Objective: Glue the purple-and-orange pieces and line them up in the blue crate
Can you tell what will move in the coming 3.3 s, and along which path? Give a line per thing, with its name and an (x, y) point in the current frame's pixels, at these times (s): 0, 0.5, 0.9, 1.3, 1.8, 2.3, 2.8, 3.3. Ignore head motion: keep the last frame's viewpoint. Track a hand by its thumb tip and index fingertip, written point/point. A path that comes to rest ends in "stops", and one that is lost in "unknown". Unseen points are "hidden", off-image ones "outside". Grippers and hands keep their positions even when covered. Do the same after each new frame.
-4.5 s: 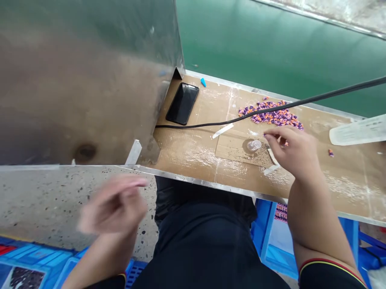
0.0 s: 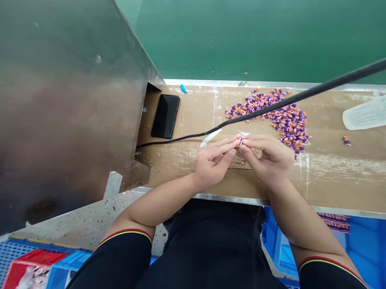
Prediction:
purple-and-orange piece: (241, 141) (243, 166) (245, 182) (379, 223) (280, 216) (275, 214) hidden hidden
left hand: (235, 152)/(245, 142) (229, 151)/(241, 143) (231, 154)/(242, 148) (233, 150)/(240, 144) (247, 152)/(244, 144) (250, 154)/(245, 148) stops
right hand: (240, 146)/(240, 146) (248, 179)/(243, 184) (247, 182)/(240, 178) (352, 211)/(347, 208) (280, 217)/(277, 212) (277, 218)/(272, 212) stops

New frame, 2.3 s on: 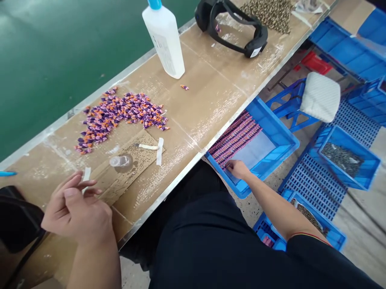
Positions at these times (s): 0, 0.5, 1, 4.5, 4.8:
purple-and-orange piece: hidden hidden hidden (96, 170) (77, 162)
right hand: (228, 168)/(224, 167) (228, 168)/(224, 167) (228, 168)/(224, 168) (90, 170)/(101, 166) (68, 163)/(81, 159)

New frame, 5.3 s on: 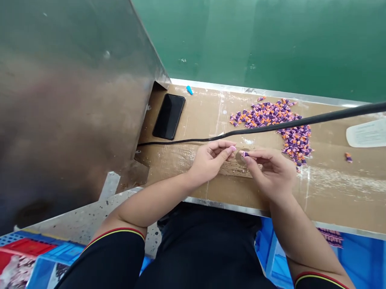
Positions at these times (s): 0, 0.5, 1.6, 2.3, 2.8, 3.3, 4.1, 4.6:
purple-and-orange piece: (244, 154) (243, 154) (240, 154) (241, 156) (245, 154) (249, 154) (302, 233) (274, 224)
small pink piece: (233, 149) (233, 151) (236, 152) (239, 154) (242, 153) (246, 153) hidden hidden
left hand: (238, 150)/(237, 148) (241, 154)/(238, 154) (240, 155)/(239, 152) (239, 160)/(244, 157) (238, 165)/(247, 155) (239, 167)/(247, 153) (242, 163)/(238, 153) (247, 166)/(241, 157)
right hand: (244, 158)/(244, 156) (243, 156)/(244, 156) (241, 156)/(239, 156) (240, 158)/(238, 160) (242, 158)/(244, 158) (246, 158)/(246, 157) (302, 231)/(300, 232) (273, 226)/(269, 221)

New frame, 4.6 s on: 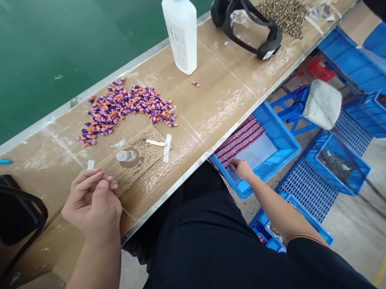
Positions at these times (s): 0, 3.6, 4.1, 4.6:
purple-and-orange piece: hidden (111, 151) (105, 159) (88, 158)
right hand: (231, 166)/(227, 166) (107, 152)/(114, 153) (104, 158)/(105, 160) (80, 159)/(87, 159)

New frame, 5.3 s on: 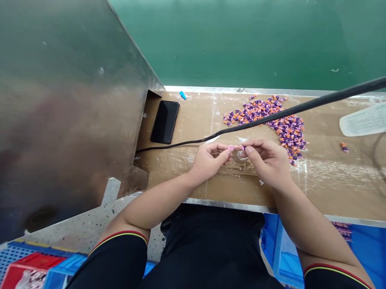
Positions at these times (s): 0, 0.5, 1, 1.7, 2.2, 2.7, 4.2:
purple-and-orange piece: (243, 148) (235, 150) (233, 151) (235, 152) (236, 151) (249, 153) (251, 186)
small pink piece: (232, 149) (231, 147) (231, 150) (234, 150) (234, 149) (245, 153) hidden
left hand: (238, 149)/(234, 153) (234, 149)/(235, 149) (232, 152)/(236, 154) (231, 159)/(240, 155) (232, 158)/(239, 155) (231, 159)/(240, 151) (235, 163)/(242, 162)
right hand: (244, 147)/(241, 147) (235, 153)/(231, 150) (234, 153)/(230, 153) (235, 154)/(231, 154) (236, 153)/(232, 152) (249, 157)/(244, 153) (248, 187)/(249, 189)

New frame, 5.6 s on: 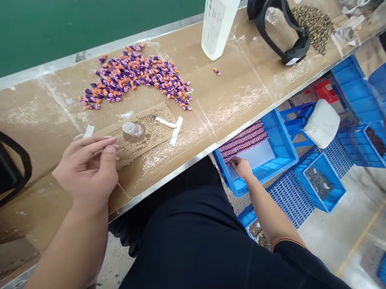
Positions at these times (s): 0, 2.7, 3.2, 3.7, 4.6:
purple-and-orange piece: hidden (118, 129) (124, 132) (110, 131) (92, 137)
small pink piece: hidden hidden hidden (7, 275) (80, 142)
right hand: (231, 162)/(228, 163) (118, 129)/(125, 133) (125, 131)/(128, 136) (111, 130)/(116, 133) (93, 136)/(92, 137)

